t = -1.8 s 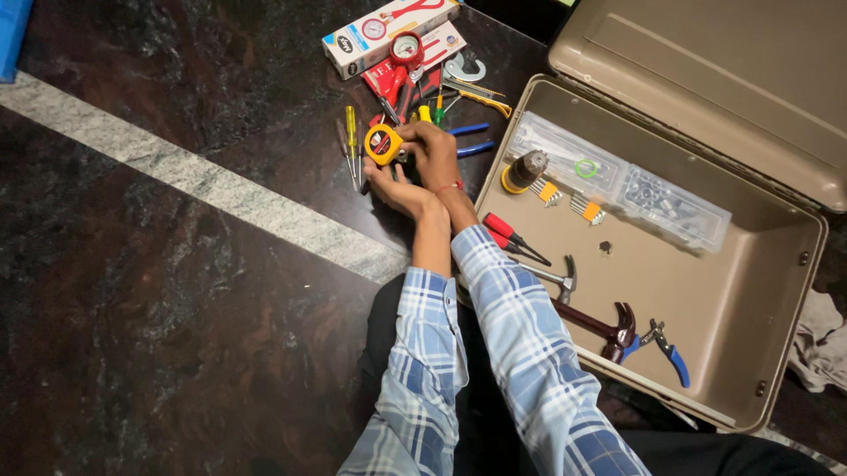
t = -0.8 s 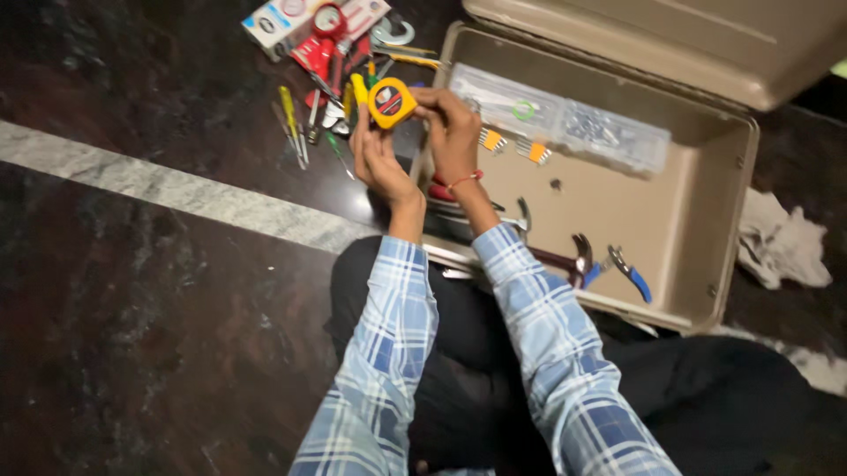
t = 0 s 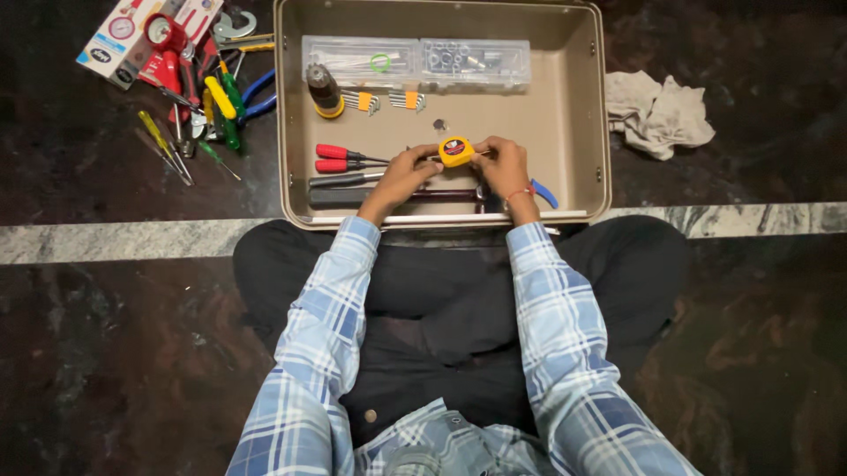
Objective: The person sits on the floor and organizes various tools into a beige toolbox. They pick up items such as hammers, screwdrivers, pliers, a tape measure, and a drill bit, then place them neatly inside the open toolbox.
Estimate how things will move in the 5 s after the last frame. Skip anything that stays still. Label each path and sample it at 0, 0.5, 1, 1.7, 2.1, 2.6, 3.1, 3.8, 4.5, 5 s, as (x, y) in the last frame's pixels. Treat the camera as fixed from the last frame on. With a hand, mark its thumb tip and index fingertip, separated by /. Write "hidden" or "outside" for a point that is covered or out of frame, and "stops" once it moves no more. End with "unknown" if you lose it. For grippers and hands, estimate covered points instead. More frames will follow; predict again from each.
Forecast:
yellow tape measure: (455, 151) (452, 168) (450, 175) stops
small green screwdriver: (218, 160) (218, 160) (218, 160) (218, 160) (218, 160) (218, 160) (214, 164) (211, 172) (322, 150) (375, 153)
left hand: (439, 170)/(440, 152) (435, 172)/(436, 161) (404, 144)/(410, 141) (194, 163)/(200, 155) (156, 195)/(185, 174) (177, 185)/(216, 172) (183, 179)/(222, 173) (187, 181)/(221, 175) (289, 148)/(284, 135) (343, 153)/(350, 150)
right hand: (474, 158)/(476, 150) (472, 176)/(473, 166) (460, 182)/(452, 165) (401, 169)/(395, 157) (238, 179)/(229, 161) (235, 180)/(225, 171) (235, 180)/(223, 171) (226, 173)/(220, 168) (344, 153)/(340, 145) (396, 151)/(392, 146)

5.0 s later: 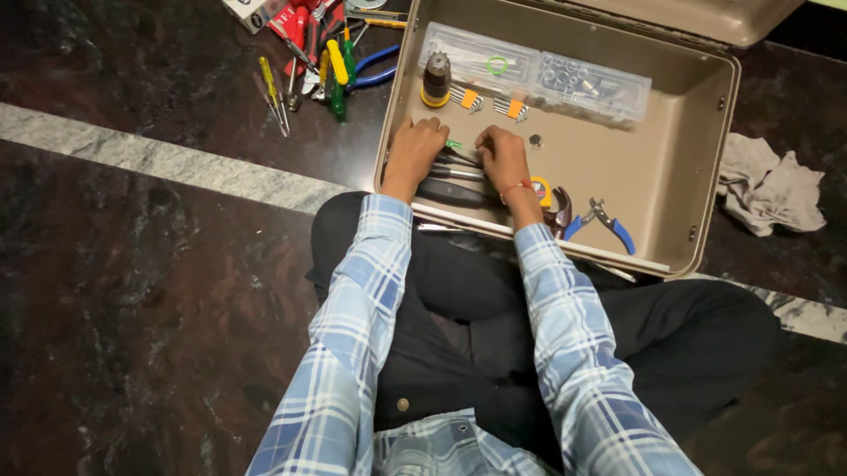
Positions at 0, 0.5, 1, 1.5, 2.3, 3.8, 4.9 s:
left hand: (432, 138)/(440, 136) (429, 147)/(437, 131) (427, 144)/(435, 140) (425, 151)/(435, 140) (432, 122)/(429, 100) (252, 147)/(278, 138) (257, 146)/(285, 139)
right hand: (483, 149)/(481, 143) (481, 151)/(478, 146) (483, 150)/(474, 144) (480, 155)/(467, 150) (473, 148)/(460, 132) (292, 156)/(282, 130) (301, 151)/(288, 130)

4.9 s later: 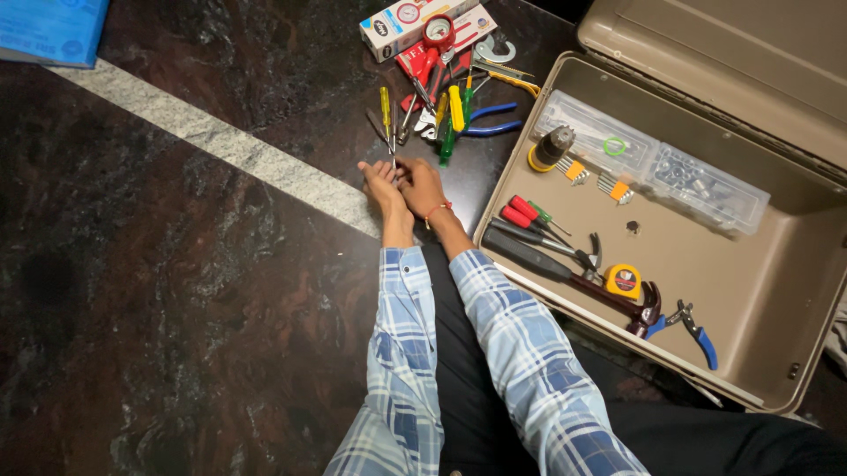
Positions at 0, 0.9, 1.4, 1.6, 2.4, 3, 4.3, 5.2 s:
dark brown screwdriver: (381, 134) (381, 134) (389, 146) (389, 155) (563, 200) (574, 217) (568, 219) (568, 219)
left hand: (360, 164)/(383, 160) (369, 160)/(392, 155) (370, 157)/(393, 151) (369, 154)/(384, 148) (529, 189)/(534, 179) (549, 205)/(550, 217) (371, 161)/(385, 158) (377, 157)/(393, 152)
right hand: (404, 181)/(396, 158) (407, 177)/(399, 162) (408, 174)/(406, 165) (416, 169)/(412, 161) (602, 228)/(601, 221) (616, 240)/(612, 235) (423, 176)/(421, 154) (407, 177)/(406, 152)

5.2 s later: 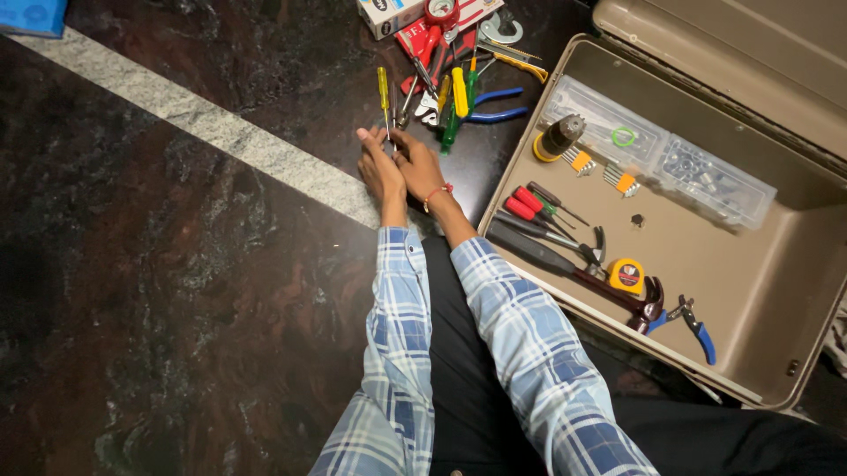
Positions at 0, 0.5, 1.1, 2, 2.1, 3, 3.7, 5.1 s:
translucent yellow screwdriver: (385, 102) (388, 102) (383, 125) (400, 121) (446, 119) (577, 186) (566, 190) (564, 189)
left hand: (360, 132)/(378, 127) (356, 134)/(373, 129) (352, 136)/(388, 147) (370, 113)/(364, 100) (416, 102)/(415, 92) (560, 179)/(560, 167) (547, 180)/(545, 173) (370, 133)/(390, 143)
right hand: (393, 154)/(392, 127) (393, 161)/(388, 133) (396, 157)/(395, 147) (450, 142)/(447, 138) (499, 156)/(495, 151) (618, 209)/(617, 207) (608, 216)/(608, 209) (434, 118)/(408, 134)

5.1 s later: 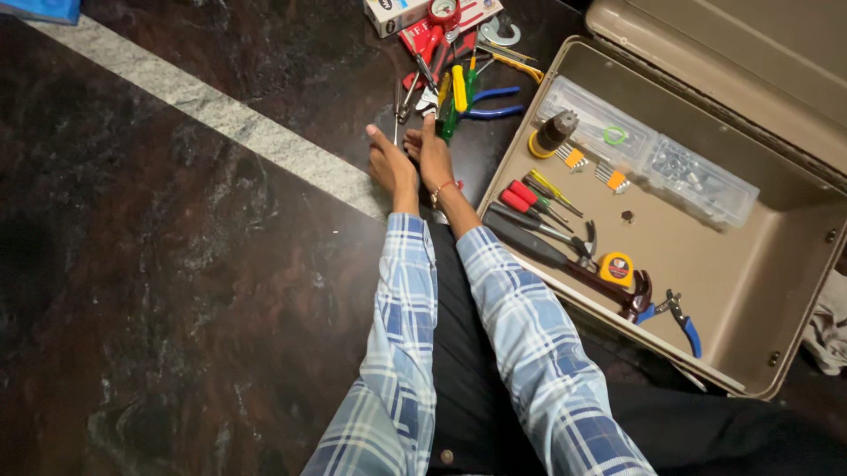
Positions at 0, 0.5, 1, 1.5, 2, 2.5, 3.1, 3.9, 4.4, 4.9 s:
dark brown screwdriver: (396, 114) (395, 114) (387, 121) (394, 140) (397, 137) (469, 154) (594, 189) (581, 194) (581, 194) (593, 205)
left hand: (370, 129)/(388, 141) (369, 129)/(403, 148) (370, 132)/(399, 146) (370, 137)/(404, 146) (385, 132)/(395, 131) (439, 132)/(426, 118) (556, 175)/(568, 156) (550, 192)/(553, 167) (548, 191)/(549, 168) (516, 140)/(515, 126)
right hand: (431, 119)/(406, 136) (429, 121)/(402, 138) (413, 135)/(406, 141) (422, 152)/(419, 143) (434, 150)/(434, 143) (504, 178)/(507, 170) (621, 204)/(622, 199) (605, 203)/(607, 198) (605, 206)/(607, 203) (592, 192)/(599, 185)

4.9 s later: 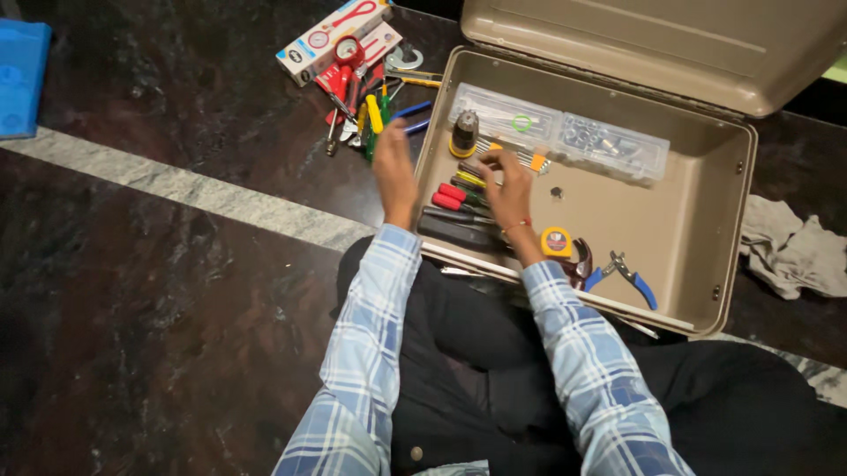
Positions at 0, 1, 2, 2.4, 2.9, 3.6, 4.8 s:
small amber screwdriver: (363, 118) (363, 118) (357, 125) (356, 126) (348, 120) (347, 126) (348, 132)
left hand: (397, 135)/(401, 126) (327, 139)/(360, 135) (318, 133)/(349, 132) (317, 136)/(348, 133) (315, 138)/(343, 126) (311, 141)/(335, 129) (296, 145)/(312, 135)
right hand: (480, 166)/(483, 158) (369, 157)/(359, 133) (358, 141)/(359, 134) (360, 139)/(361, 133) (362, 133)/(365, 130) (364, 129)/(367, 128) (376, 123)/(376, 123)

